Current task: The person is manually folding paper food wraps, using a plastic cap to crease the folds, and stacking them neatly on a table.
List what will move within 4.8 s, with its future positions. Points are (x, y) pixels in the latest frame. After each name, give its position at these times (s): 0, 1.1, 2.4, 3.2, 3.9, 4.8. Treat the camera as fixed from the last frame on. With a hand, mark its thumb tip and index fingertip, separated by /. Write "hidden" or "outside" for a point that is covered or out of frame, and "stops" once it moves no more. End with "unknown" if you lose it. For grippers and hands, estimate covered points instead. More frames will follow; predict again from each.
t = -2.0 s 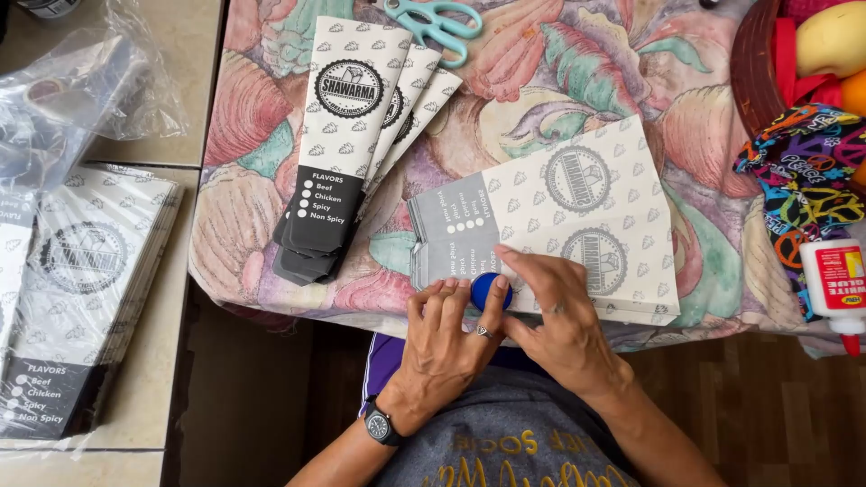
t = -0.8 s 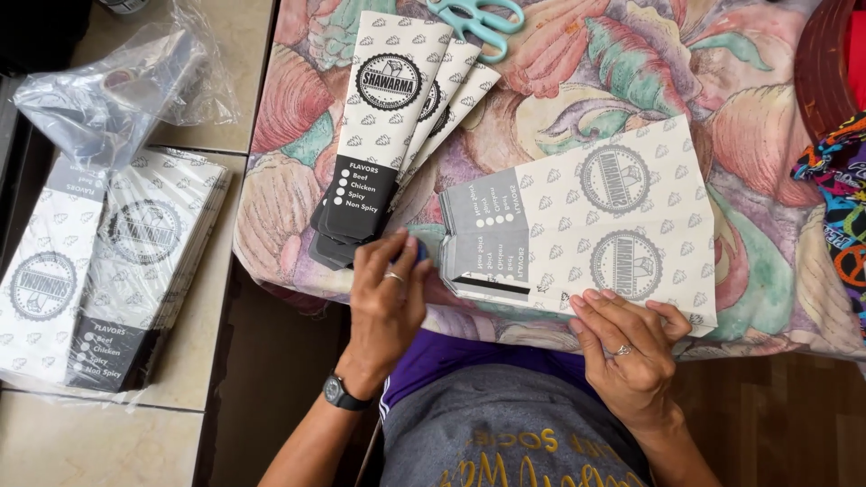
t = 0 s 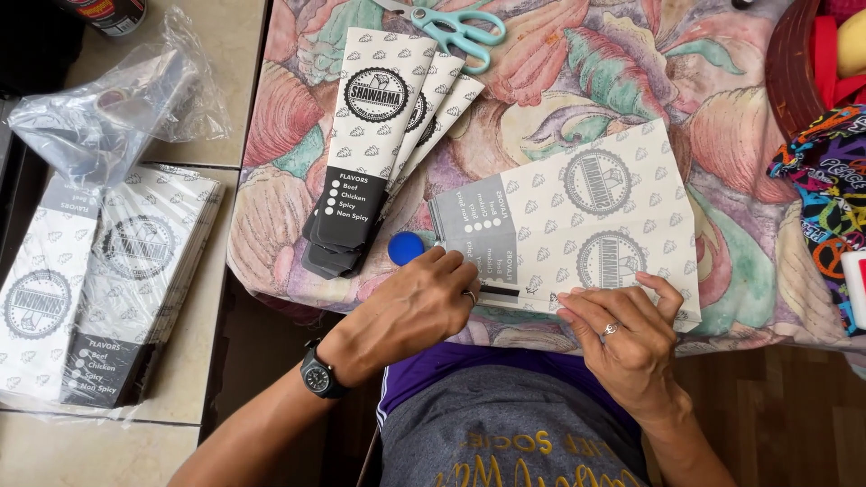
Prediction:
printed shawarma paper wrap: (574, 233) (578, 223) (566, 266) stops
left hand: (461, 283)/(445, 309) (524, 314)/(512, 293) (526, 313)/(514, 279) (482, 273)/(484, 271) (470, 271)/(488, 264) (482, 282)/(505, 268)
right hand: (559, 304)/(560, 297) (558, 264)/(571, 298) (557, 278)/(556, 280) (583, 296)/(577, 298) (660, 315)/(658, 310) (645, 304)/(633, 304)

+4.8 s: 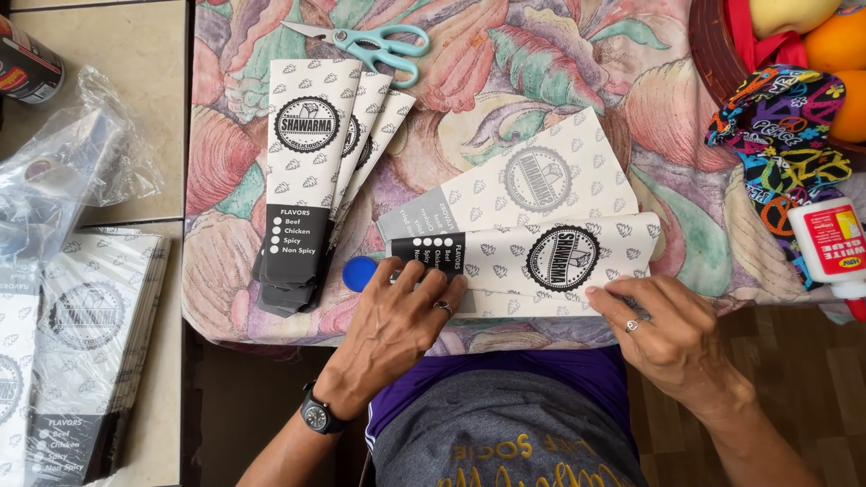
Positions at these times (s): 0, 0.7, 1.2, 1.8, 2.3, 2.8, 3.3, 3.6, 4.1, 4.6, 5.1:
blue plastic bottle cap: (360, 273) (360, 273) (360, 273) (349, 243) (424, 243) (642, 207) (690, 233) (690, 233) (690, 233) (699, 197) (398, 245)
printed shawarma paper wrap: (522, 266) (523, 269) (534, 262) (547, 253) (544, 275) (522, 257) (525, 256) (527, 256) (524, 256) (527, 260) (537, 276)
left hand: (438, 294)/(459, 276) (480, 326)/(486, 284) (479, 321)/(482, 296) (475, 332)/(513, 311) (469, 326)/(518, 288) (456, 323)/(522, 282) (452, 312)/(526, 282) (449, 311)/(525, 283) (491, 329)/(517, 280) (499, 316)/(553, 285) (495, 318)/(548, 287)
right hand: (602, 290)/(588, 293) (608, 303)/(559, 292) (385, 301)/(383, 286) (366, 242)/(358, 272) (426, 254)/(406, 235) (636, 224)/(625, 198) (652, 274)/(649, 262) (623, 299)/(627, 293) (620, 298)/(624, 293) (672, 212)/(696, 194) (398, 259)/(389, 242)

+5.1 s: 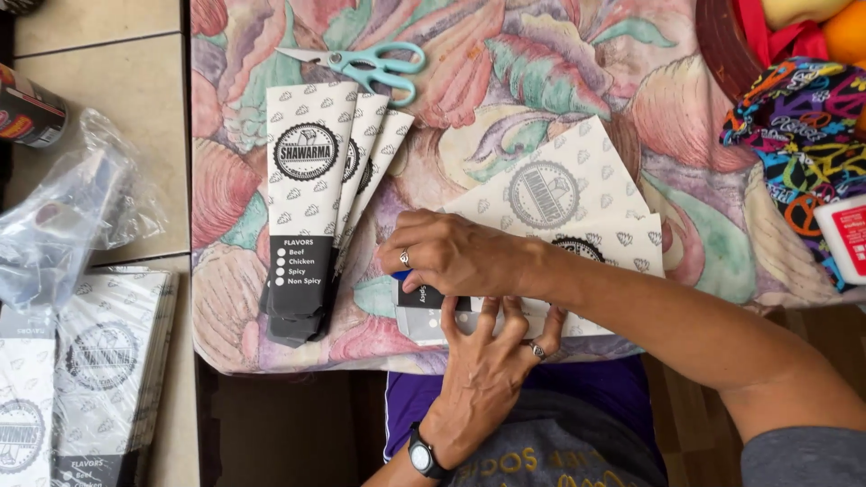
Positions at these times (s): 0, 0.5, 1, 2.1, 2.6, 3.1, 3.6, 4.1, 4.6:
blue plastic bottle cap: (403, 275) (621, 227) (505, 249) (689, 225) stops
printed shawarma paper wrap: (548, 298) (531, 281) (535, 286) (523, 256) (315, 188) (323, 189) (328, 193) (319, 192) (318, 203)
left hand: (507, 342)/(559, 310) (522, 343)/(565, 309) (517, 342)/(564, 306) (468, 260)/(504, 245) (359, 224)/(294, 190) (354, 247)/(307, 190) (349, 251)/(286, 172) (359, 219)/(271, 144) (485, 344)/(474, 319)
right hand: (404, 286)/(394, 272) (609, 254)/(605, 230) (498, 268)/(499, 254) (667, 238)/(682, 224) (672, 231)/(694, 217) (598, 345)/(602, 317) (599, 338)/(600, 312) (600, 336)/(603, 310) (649, 343)/(660, 311)

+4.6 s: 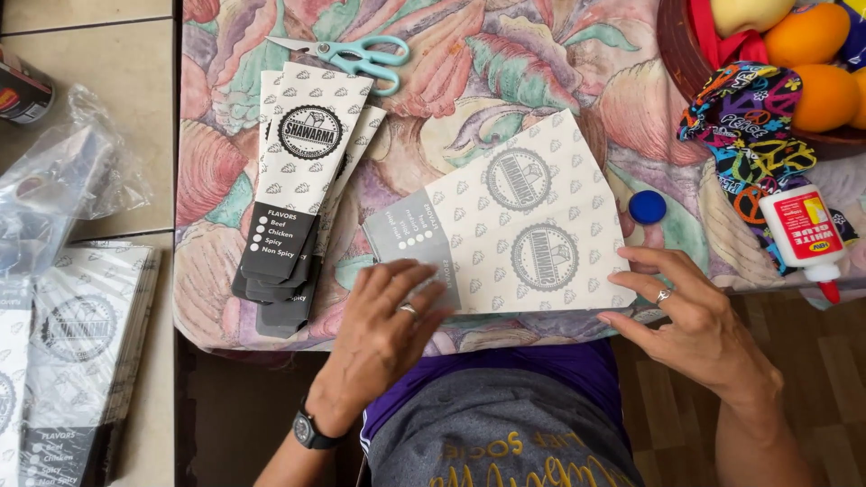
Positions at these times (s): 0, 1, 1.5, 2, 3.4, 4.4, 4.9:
left hand: (453, 310)/(443, 285) (471, 312)/(464, 293) (471, 313)/(465, 293) (473, 313)/(463, 294) (471, 308)/(466, 295) (457, 303)/(459, 299) (399, 307)/(397, 298)
right hand: (605, 312)/(613, 280) (612, 308)/(614, 287) (613, 307)/(614, 286) (618, 284)/(623, 286) (612, 285)/(618, 285) (486, 301)/(482, 299) (466, 299)/(470, 298)

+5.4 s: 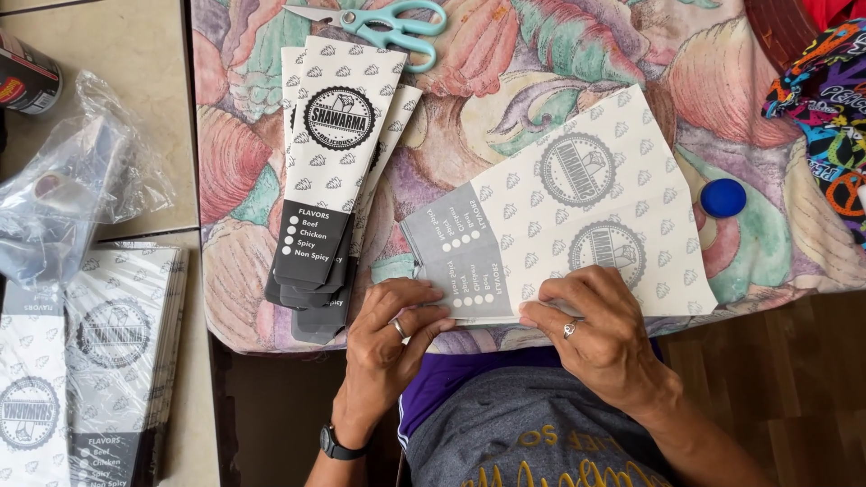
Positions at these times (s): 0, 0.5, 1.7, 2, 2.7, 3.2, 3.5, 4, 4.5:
left hand: (452, 319)/(447, 311) (446, 300)/(440, 307) (447, 300)/(426, 297) (476, 332)/(489, 303) (459, 347)/(521, 309) (459, 330)/(538, 302) (459, 333)/(538, 303) (460, 326)/(557, 305) (458, 322)/(555, 303)
right hand: (524, 307)/(527, 306) (521, 299)/(527, 302) (524, 295)/(533, 301) (522, 294)/(535, 297) (577, 299)/(588, 298) (594, 296)/(612, 298) (619, 298)/(627, 298) (608, 298)/(626, 296) (628, 294)/(660, 293)

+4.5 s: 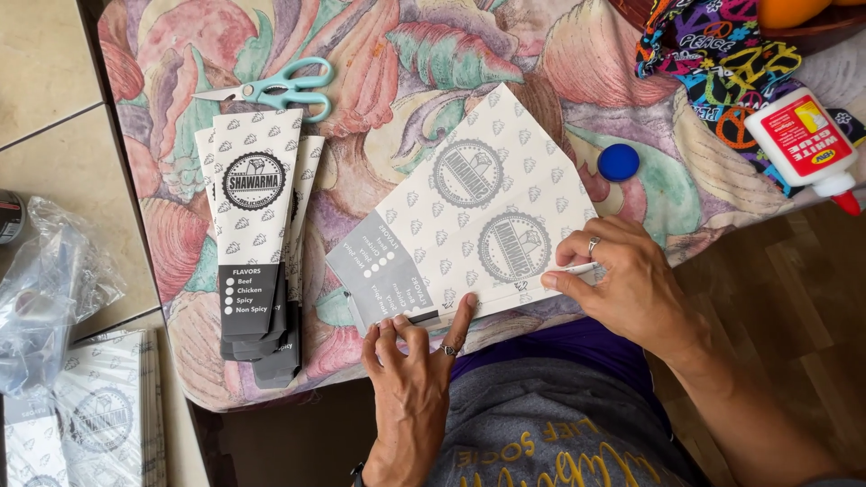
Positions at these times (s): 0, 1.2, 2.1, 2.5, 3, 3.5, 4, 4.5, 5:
blue plastic bottle cap: (618, 162) (624, 166) (592, 262) (501, 299) (490, 299) (442, 315) (424, 309) (458, 313) (441, 312)
left hand: (397, 339)/(470, 301) (400, 343)/(467, 303) (410, 343)/(466, 301) (417, 344)/(465, 301) (417, 347)/(461, 302) (453, 335)/(416, 312) (464, 342)/(428, 310) (474, 329)/(453, 316) (460, 325)/(431, 317)
right hand: (543, 276)/(568, 268) (599, 179)/(620, 170) (571, 282)/(581, 261) (486, 323)/(491, 305) (474, 326)/(481, 305) (431, 343)/(431, 321) (424, 320)/(397, 283) (488, 308)/(483, 303) (489, 303)/(481, 302)

